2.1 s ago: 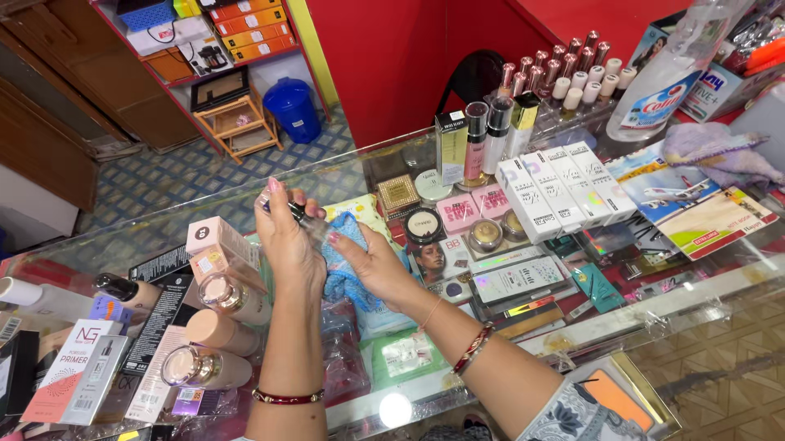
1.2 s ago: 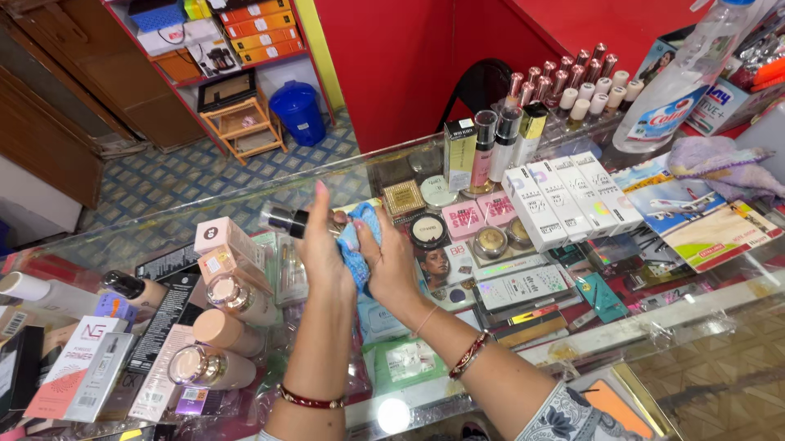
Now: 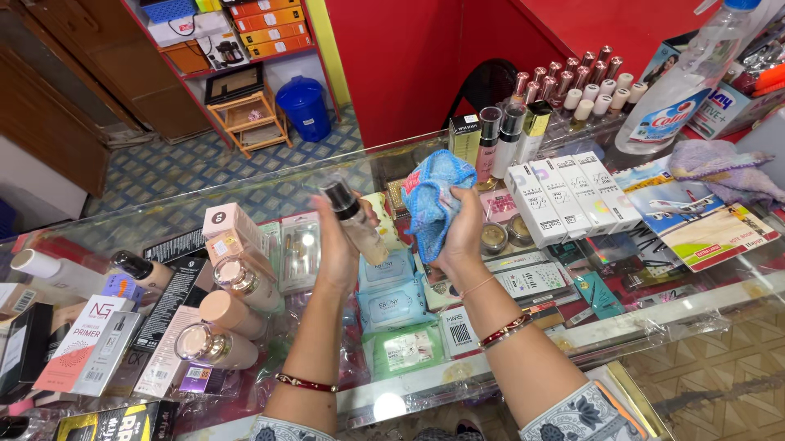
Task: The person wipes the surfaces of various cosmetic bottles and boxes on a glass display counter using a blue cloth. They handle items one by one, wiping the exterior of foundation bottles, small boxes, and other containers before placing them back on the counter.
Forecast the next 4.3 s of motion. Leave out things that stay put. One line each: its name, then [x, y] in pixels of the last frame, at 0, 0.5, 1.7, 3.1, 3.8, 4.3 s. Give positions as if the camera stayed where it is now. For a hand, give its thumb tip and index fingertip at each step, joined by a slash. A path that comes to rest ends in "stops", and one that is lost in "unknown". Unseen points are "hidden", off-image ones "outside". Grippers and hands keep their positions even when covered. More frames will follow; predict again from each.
blue cleaning cloth: [433, 196] [370, 215] [345, 226] [395, 224] [386, 227] [383, 227]
foundation bottle with black collar and clear cap: [356, 223] hidden hidden [362, 238] [358, 240] [356, 242]
left hand: [314, 194]/[357, 200] [390, 238]/[392, 216] [394, 234]/[379, 208] [366, 249]/[350, 232] [372, 249]/[324, 217] [370, 251]/[332, 225]
right hand: [457, 189]/[450, 184] [383, 201]/[384, 177] [352, 201]/[355, 184] [398, 232]/[393, 198] [383, 221]/[373, 202] [376, 220]/[369, 205]

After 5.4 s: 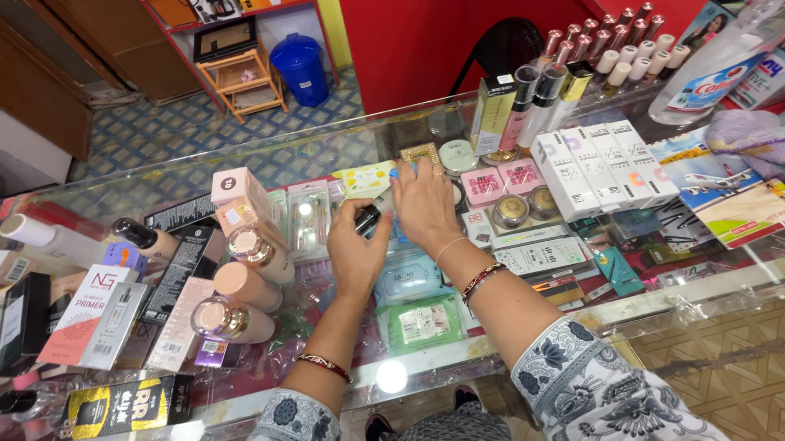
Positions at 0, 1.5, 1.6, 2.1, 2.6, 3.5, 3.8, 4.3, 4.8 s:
blue cleaning cloth: [396, 202] [400, 184] [403, 184] [420, 186] [420, 182] [451, 194] [487, 197] [491, 185] [467, 239]
foundation bottle with black collar and clear cap: [374, 212] [368, 208] [372, 202] [406, 172] [391, 173] [442, 144] [492, 159] [504, 145] [485, 118]
left hand: [388, 214]/[369, 204] [377, 212]/[313, 190] [366, 199]/[321, 189] [416, 183]/[378, 131] [401, 182]/[382, 145] [441, 144]/[415, 104] [481, 161]/[453, 100] [505, 162]/[492, 100] [488, 125]/[443, 65]
right hand: [395, 181]/[401, 163] [403, 170]/[406, 165] [408, 173]/[409, 166] [435, 159]/[423, 149] [424, 137]/[414, 134] [458, 173]/[441, 178] [488, 175]/[464, 176] [497, 167]/[477, 170] [475, 220]/[487, 221]

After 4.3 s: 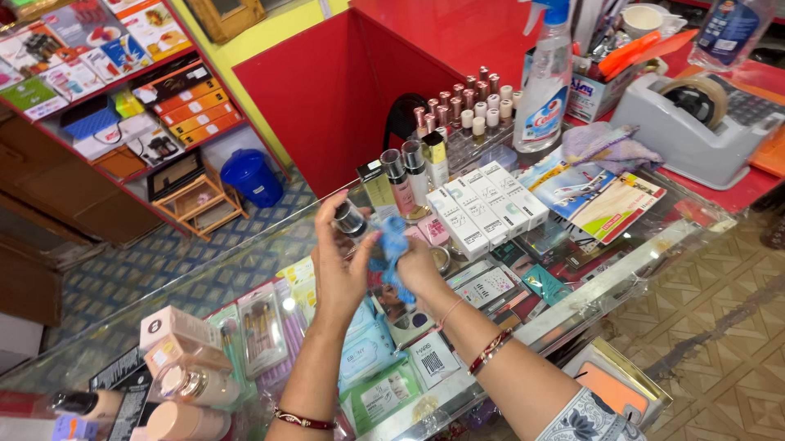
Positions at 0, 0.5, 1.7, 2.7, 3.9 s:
blue cleaning cloth: [391, 251] [382, 305] [373, 303] [371, 307] [181, 364]
foundation bottle with black collar and clear cap: [356, 229] [356, 203] [358, 200] [358, 203] [286, 266]
left hand: [376, 237]/[342, 195] [370, 205]/[315, 170] [374, 208]/[324, 162] [375, 231]/[329, 181] [126, 376]/[139, 346]
right hand: [390, 235]/[377, 242] [383, 287]/[398, 283] [375, 283]/[390, 275] [373, 286]/[388, 277] [163, 360]/[166, 353]

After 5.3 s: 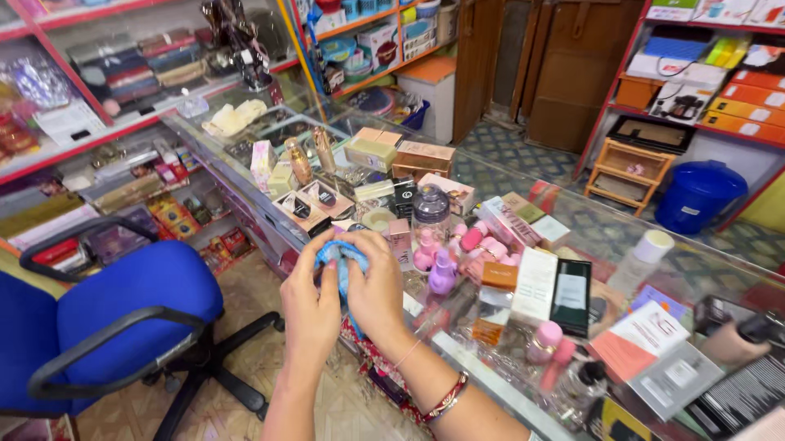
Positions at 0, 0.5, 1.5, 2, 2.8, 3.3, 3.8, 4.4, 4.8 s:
blue cleaning cloth: [340, 263] [345, 190] [349, 163] [369, 136] outside hidden hidden outside outside
foundation bottle with black collar and clear cap: [381, 190] [381, 190] [376, 196] [405, 124] outside outside outside outside outside
left hand: [330, 263]/[329, 233] [341, 188]/[340, 156] [366, 197]/[367, 178] [377, 134]/[395, 125] outside outside outside outside outside
right hand: [353, 261]/[343, 240] [354, 188]/[344, 170] [360, 155]/[356, 147] [375, 130]/[399, 115] outside unknown

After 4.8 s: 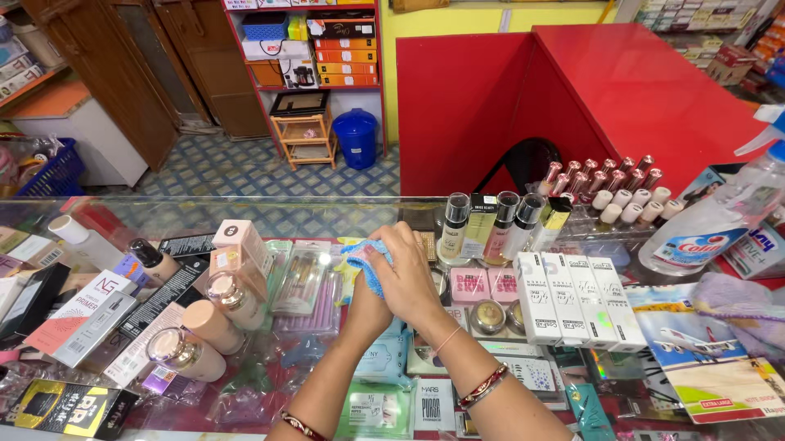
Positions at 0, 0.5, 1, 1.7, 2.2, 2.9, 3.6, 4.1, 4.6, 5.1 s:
blue cleaning cloth: [367, 261] [403, 253] [345, 282] [374, 271] [391, 259] [362, 261] [381, 251] [360, 275] [373, 269] [391, 254]
foundation bottle with black collar and clear cap: [387, 271] [379, 271] [328, 286] [343, 286] [353, 285] [344, 296] [358, 290] [352, 292] [346, 294] [340, 296]
left hand: [402, 276]/[403, 267] [398, 283]/[377, 252] [340, 290]/[327, 271] [336, 290]/[325, 289] [342, 292]/[332, 286] [352, 313]/[311, 274] [359, 308]/[342, 288] [332, 305]/[314, 285] [334, 299]/[315, 282] [348, 301]/[331, 279]
right hand: [369, 251]/[371, 246] [410, 241]/[405, 232] [352, 271]/[355, 258] [321, 292]/[323, 277] [371, 256]/[370, 252] [359, 259]/[360, 253] [382, 251]/[383, 241] [324, 300]/[325, 283] [327, 297]/[332, 279] [361, 285]/[366, 265]

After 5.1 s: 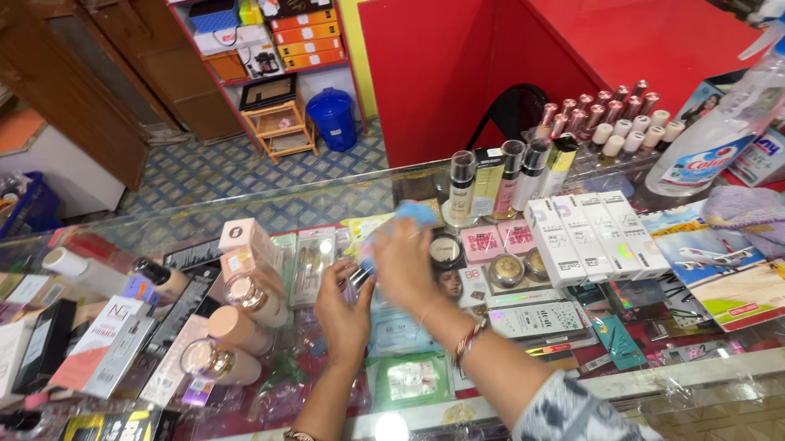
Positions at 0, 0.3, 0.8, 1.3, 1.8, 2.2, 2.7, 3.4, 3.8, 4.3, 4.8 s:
blue cleaning cloth: [402, 224] [392, 232] [388, 232] [372, 234] [382, 250] [359, 256] [381, 253] [398, 251] [413, 239] [417, 240] [441, 238]
foundation bottle with black collar and clear cap: [362, 274] [358, 282] [358, 261] [359, 247] [361, 232] [329, 233] [335, 238] [342, 238] [356, 227] [365, 225] [390, 228]
left hand: [371, 279]/[350, 260] [372, 289]/[337, 263] [354, 270]/[326, 257] [378, 250]/[362, 219] [368, 242]/[356, 222] [289, 222]/[316, 213] [313, 193]/[330, 216] [353, 193]/[350, 215] [369, 188]/[366, 209] [389, 192]/[376, 204] [414, 235]/[397, 209]
right hand: [379, 261]/[379, 241] [358, 258]/[366, 244] [390, 232]/[388, 223] [372, 222]/[374, 206] [384, 229]/[382, 223] [360, 260]/[368, 236] [387, 234]/[380, 230] [406, 241]/[397, 235] [417, 232]/[414, 228] [424, 231]/[422, 228] [462, 222]/[451, 215]

